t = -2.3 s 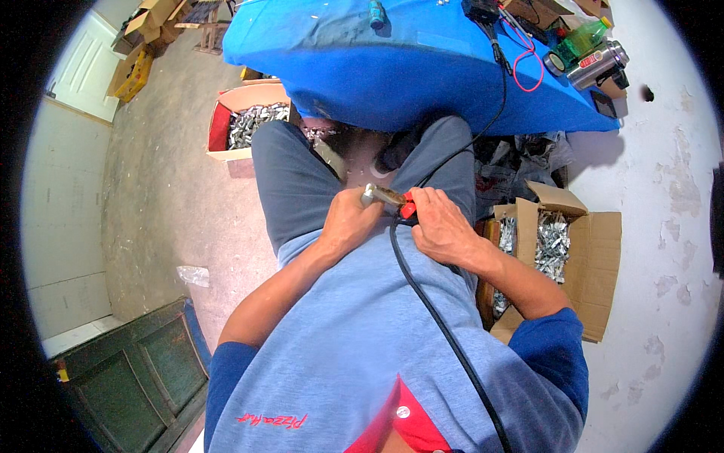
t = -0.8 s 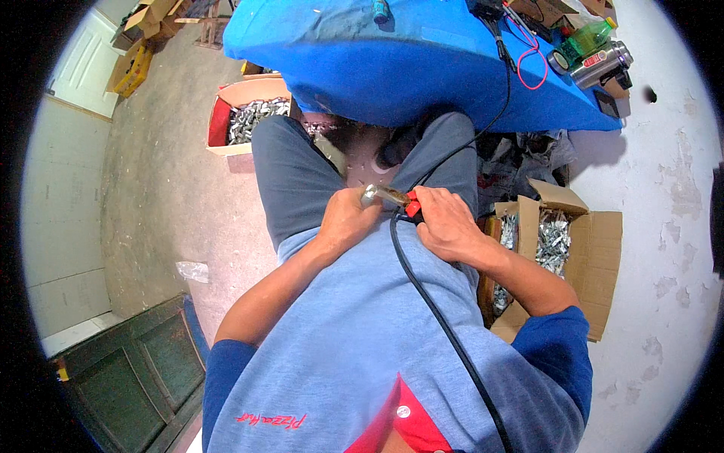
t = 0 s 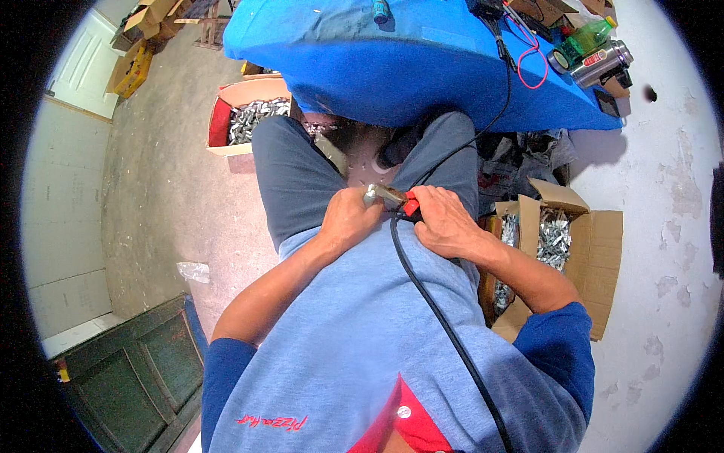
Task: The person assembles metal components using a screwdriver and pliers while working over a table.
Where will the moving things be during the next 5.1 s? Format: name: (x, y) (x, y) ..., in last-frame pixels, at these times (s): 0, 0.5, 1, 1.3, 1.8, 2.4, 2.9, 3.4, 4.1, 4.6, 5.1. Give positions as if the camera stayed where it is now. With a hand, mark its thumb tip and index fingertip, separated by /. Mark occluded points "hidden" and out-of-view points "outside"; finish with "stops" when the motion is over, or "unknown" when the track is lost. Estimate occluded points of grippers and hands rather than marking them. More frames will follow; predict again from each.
red and black pliers: (412, 205) (408, 205) (402, 206) (410, 188) (412, 201) (408, 201) (411, 204) (410, 203) stops
right hand: (424, 218)/(418, 199) (420, 219)/(415, 202) (412, 215)/(404, 196) (413, 205)/(408, 180) (423, 214)/(415, 194) (421, 214)/(415, 194) (421, 214)/(413, 196) (422, 219)/(413, 194) (421, 214)/(412, 192) (418, 215)/(410, 197) (416, 209)/(406, 190)

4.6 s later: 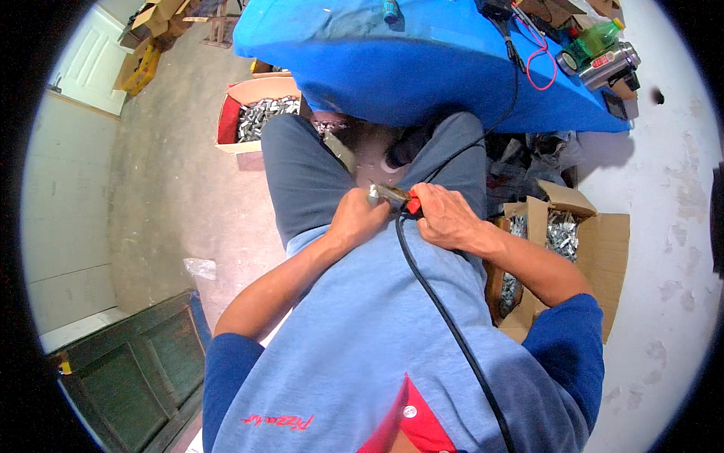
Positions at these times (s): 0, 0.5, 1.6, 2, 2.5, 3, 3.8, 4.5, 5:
red and black pliers: (414, 204) (415, 201) (463, 184) (468, 32) (442, 10) stops
silver metal component: (373, 196) (374, 195) (369, 189) (354, 179) (352, 175) (386, 164) hidden hidden hidden
left hand: (384, 205)/(380, 206) (386, 202)/(386, 207) (388, 185)/(377, 205) (374, 178)/(374, 194) (366, 170)/(369, 187) (399, 174)/(394, 181) (391, 169)/(394, 164) (380, 165)/(384, 174) (375, 176)/(378, 187)
right hand: (426, 214)/(419, 196) (425, 209)/(415, 190) (460, 199)/(446, 185) (458, 49)/(469, 45) (429, 46)/(433, 51) (382, 162)/(388, 164) (344, 160)/(348, 162) (373, 111)/(377, 113) outside

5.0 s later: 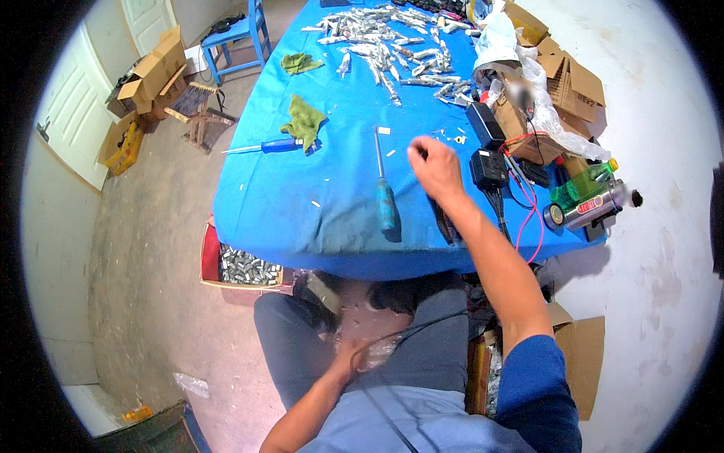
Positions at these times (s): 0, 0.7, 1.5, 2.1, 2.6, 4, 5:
long silver metal hinge component: (391, 91) (390, 85) (382, 216) (377, 352) (378, 335) (359, 246) (359, 244)
teal-handled screwdriver: (384, 186) (384, 186) (384, 186) (384, 186) (384, 186) (384, 186) (407, 191)
left hand: (367, 343)/(370, 350) (356, 344)/(358, 348) (341, 319)/(347, 330) (351, 316)/(361, 339) (363, 328)/(370, 345) (348, 254)/(354, 272) (338, 248)/(355, 268)
right hand: (410, 151)/(413, 149) (392, 98)/(403, 94) (414, 217)/(404, 214) (403, 325)/(392, 319) (389, 311)/(380, 297) (406, 212)/(409, 200) (416, 210)/(406, 206)

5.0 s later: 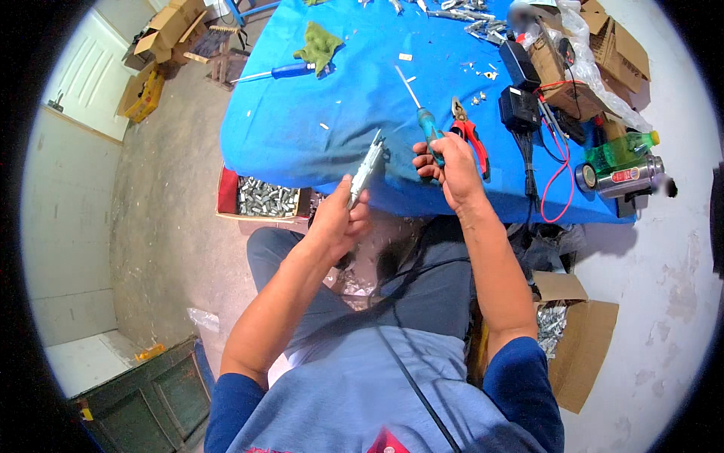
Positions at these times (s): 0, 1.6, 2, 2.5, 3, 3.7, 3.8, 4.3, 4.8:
long silver metal hinge component: (365, 170) (344, 156) (354, 158) (375, 177) (383, 208) (382, 217) (381, 217) (379, 212) (384, 209)
teal-handled screwdriver: (425, 119) (404, 126) (408, 124) (389, 146) (399, 164) (401, 171) (403, 171) stops
left hand: (347, 176)/(363, 198) (331, 159)/(349, 186) (342, 160)/(360, 186) (369, 192)/(385, 218) (358, 213)/(385, 232) (366, 219)/(383, 237) (364, 218)/(382, 239) (363, 218)/(376, 243) (370, 216)/(381, 241)
right hand: (434, 140)/(425, 136) (421, 143)/(412, 137) (415, 145)/(415, 138) (381, 182)/(382, 168) (395, 206)/(387, 187) (390, 207)/(391, 195) (390, 206)/(393, 195) (390, 204)/(396, 195) (388, 210)/(396, 195)

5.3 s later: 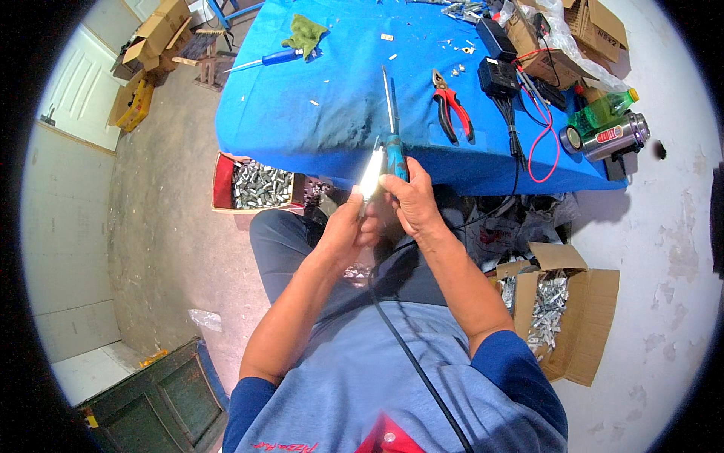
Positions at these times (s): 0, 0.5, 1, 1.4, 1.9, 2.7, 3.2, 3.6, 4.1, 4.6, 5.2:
long silver metal hinge component: (371, 177) (371, 180) (371, 175) (370, 173) (369, 171) (369, 173) (371, 158) (369, 152) (345, 134) (352, 144) (358, 154)
teal-handled screwdriver: (394, 139) (394, 138) (394, 139) (393, 140) (391, 144) (395, 146) (440, 178) (460, 193) (465, 197) (408, 121) (372, 107)
left hand: (353, 186)/(369, 212) (354, 188)/(366, 216) (352, 183)/(366, 212) (353, 181)/(364, 215) (354, 177)/(366, 211) (348, 183)/(356, 213) (350, 165)/(350, 198) (348, 159)/(347, 193) (324, 142)/(331, 168) (333, 154)/(341, 183) (341, 159)/(349, 187)
right hand: (382, 179)/(389, 170) (382, 179)/(388, 168) (382, 178)/(387, 165) (380, 175)/(386, 166) (377, 179)/(383, 170) (388, 173)/(388, 168) (445, 207)/(450, 182) (471, 224)/(475, 194) (476, 227)/(478, 199) (395, 152)/(406, 135) (366, 138)/(378, 112)

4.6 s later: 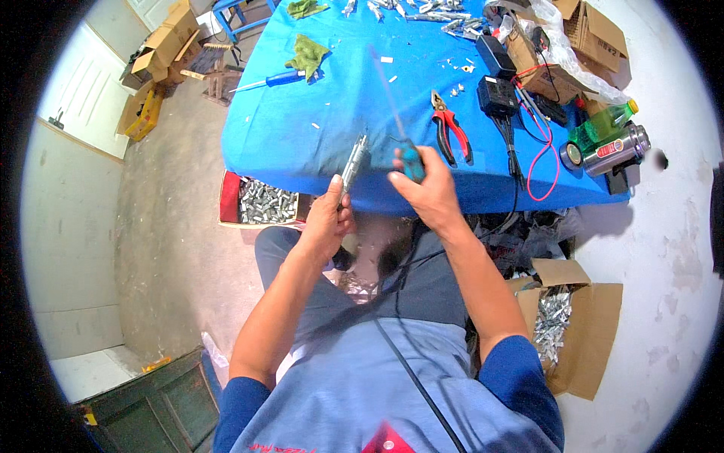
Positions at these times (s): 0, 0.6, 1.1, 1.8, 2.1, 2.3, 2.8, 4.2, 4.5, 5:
long silver metal hinge component: (353, 166) (358, 176) (363, 175) (356, 172) (361, 173) (368, 172) (360, 169) (364, 163) stops
teal-handled screwdriver: (406, 144) (372, 130) (392, 129) (518, 189) (595, 297) (592, 342) (497, 247) (434, 213) (429, 208) (437, 206)
thin metal strip: hidden hidden (372, 179) (453, 201) hidden hidden hidden hidden hidden hidden
left hand: (334, 176)/(342, 204) (342, 181)/(350, 208) (344, 183)/(352, 211) (335, 182)/(343, 207) (342, 185)/(349, 211) (348, 185)/(353, 211) (343, 179)/(347, 205) (344, 174)/(348, 201) stops
right hand: (393, 175)/(404, 158) (366, 160)/(378, 135) (379, 158)/(386, 139) (484, 198)/(498, 191) (578, 299)/(589, 297) (579, 342)/(586, 346) (500, 275)/(507, 246) (458, 249)/(444, 231) (453, 245)/(442, 223) (454, 232)/(450, 204)

